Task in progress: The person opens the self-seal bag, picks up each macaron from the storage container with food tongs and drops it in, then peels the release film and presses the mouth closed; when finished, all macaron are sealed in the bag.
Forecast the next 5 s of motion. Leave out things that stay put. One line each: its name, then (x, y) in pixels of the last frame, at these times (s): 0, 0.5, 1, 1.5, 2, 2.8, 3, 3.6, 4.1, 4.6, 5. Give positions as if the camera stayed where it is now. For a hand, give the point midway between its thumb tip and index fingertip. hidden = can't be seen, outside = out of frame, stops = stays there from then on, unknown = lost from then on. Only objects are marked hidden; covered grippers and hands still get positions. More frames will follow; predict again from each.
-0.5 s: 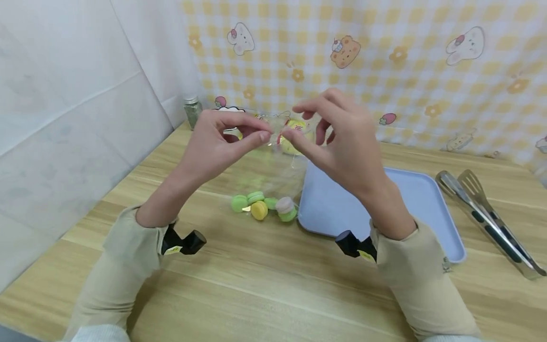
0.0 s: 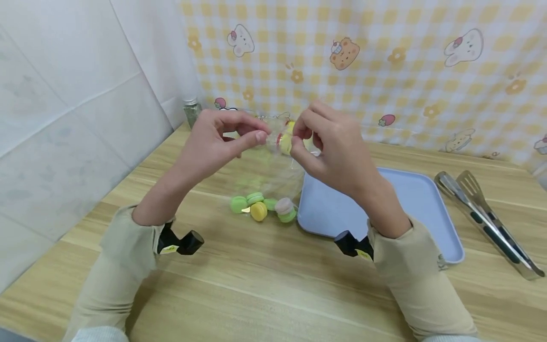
left hand: (263, 133) (265, 138) (265, 139) (263, 136) (253, 122) (253, 121) (252, 120) (252, 121) (248, 118) (251, 120) (252, 121)
right hand: (296, 136) (284, 128) (285, 133) (287, 132) (298, 123) (293, 128) (296, 127) (301, 130) (308, 127) (289, 127) (292, 129)

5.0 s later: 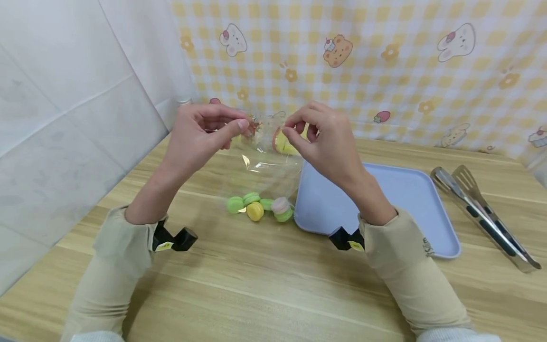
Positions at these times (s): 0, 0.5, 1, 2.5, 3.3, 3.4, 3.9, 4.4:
thin clear release film strip: hidden (290, 122) (294, 120) (319, 110) (334, 107) (337, 107) (351, 105) (367, 105)
left hand: (244, 121) (240, 119) (238, 117) (221, 105) (216, 102) stops
right hand: (284, 128) (298, 127) (307, 122) (348, 109) (373, 108) (377, 108) (394, 106) (416, 106)

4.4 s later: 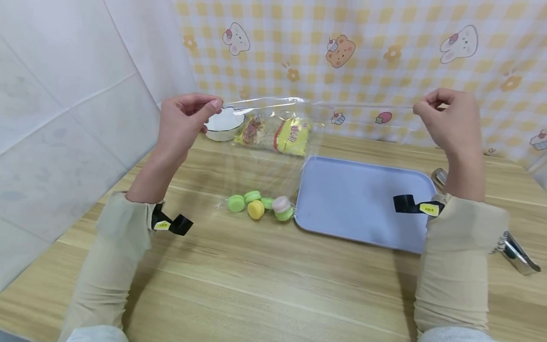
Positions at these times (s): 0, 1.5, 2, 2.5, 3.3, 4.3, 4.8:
left hand: (217, 101) (214, 98) (218, 101) (207, 91) (195, 85) (208, 98) (207, 98)

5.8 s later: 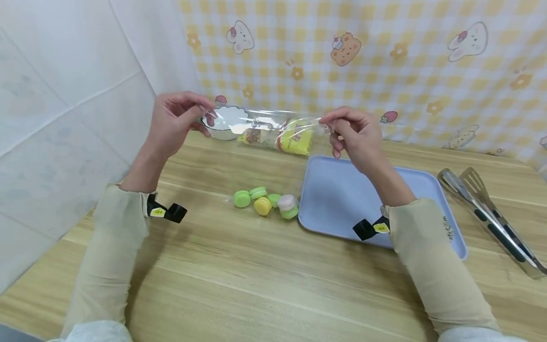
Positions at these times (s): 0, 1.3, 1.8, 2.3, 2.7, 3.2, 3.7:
left hand: (206, 107) (200, 109) (204, 111) (202, 110) (203, 109) (211, 111) (220, 115)
right hand: (323, 122) (329, 121) (326, 127) (332, 119) (330, 116) (331, 120) (293, 90)

